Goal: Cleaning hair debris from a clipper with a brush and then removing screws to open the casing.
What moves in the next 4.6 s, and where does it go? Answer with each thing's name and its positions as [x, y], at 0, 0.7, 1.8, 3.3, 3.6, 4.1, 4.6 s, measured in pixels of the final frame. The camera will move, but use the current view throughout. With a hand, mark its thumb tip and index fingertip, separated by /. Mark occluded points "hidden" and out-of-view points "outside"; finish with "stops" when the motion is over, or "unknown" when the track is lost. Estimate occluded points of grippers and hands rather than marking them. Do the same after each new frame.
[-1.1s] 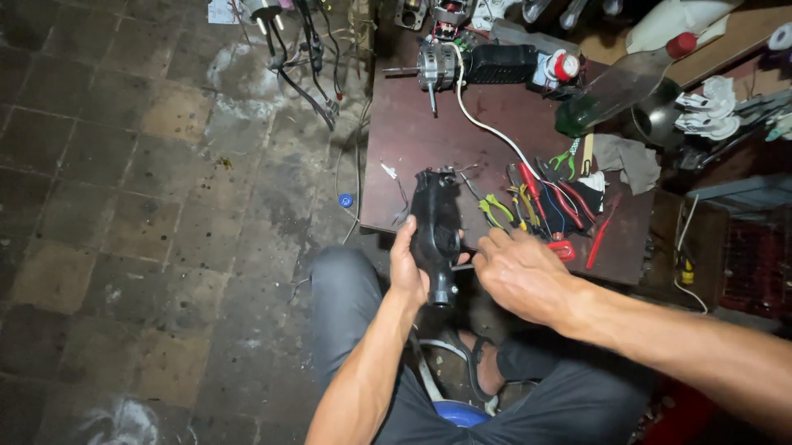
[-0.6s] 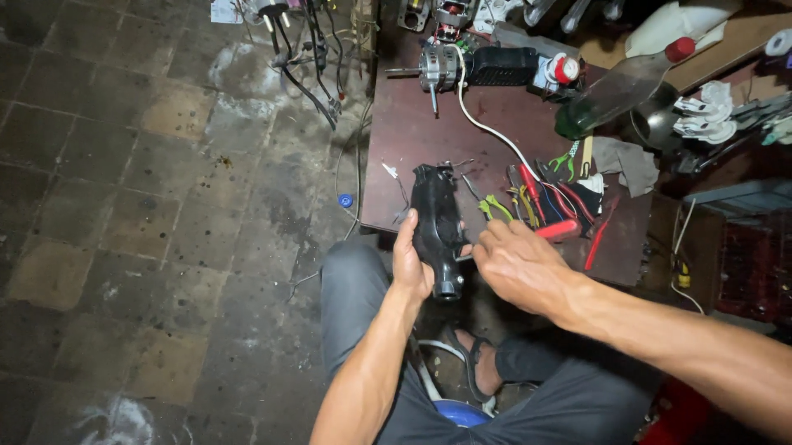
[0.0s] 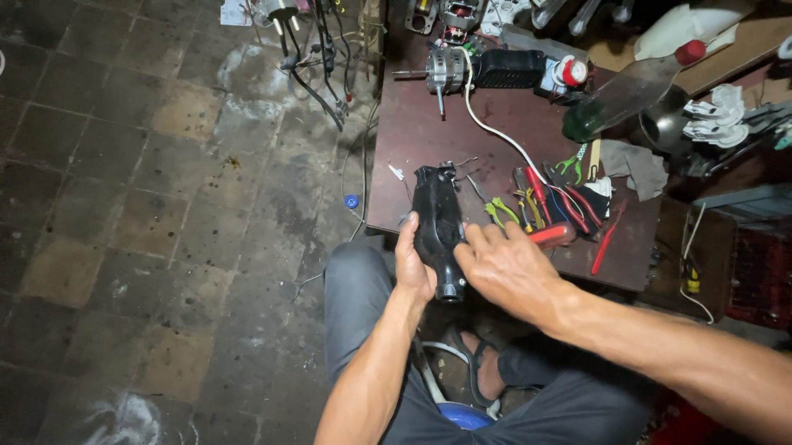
black plastic casing: [438, 230] [434, 226] [438, 211] [472, 224] stops
red-handled screwdriver: [516, 244] [522, 255] [525, 276] [535, 262] [539, 264] [542, 244] [541, 238]
left hand: [420, 207]/[441, 210] [404, 207]/[440, 206] [405, 199]/[450, 189] [451, 212]/[484, 207] [473, 209]/[481, 203] [458, 199]/[482, 210] [447, 205]/[494, 216]
right hand: [474, 259]/[473, 256] [489, 263]/[475, 252] [521, 288]/[515, 256] [523, 280]/[505, 245] [524, 265]/[519, 273] [531, 242]/[513, 224] [514, 247]/[529, 235]

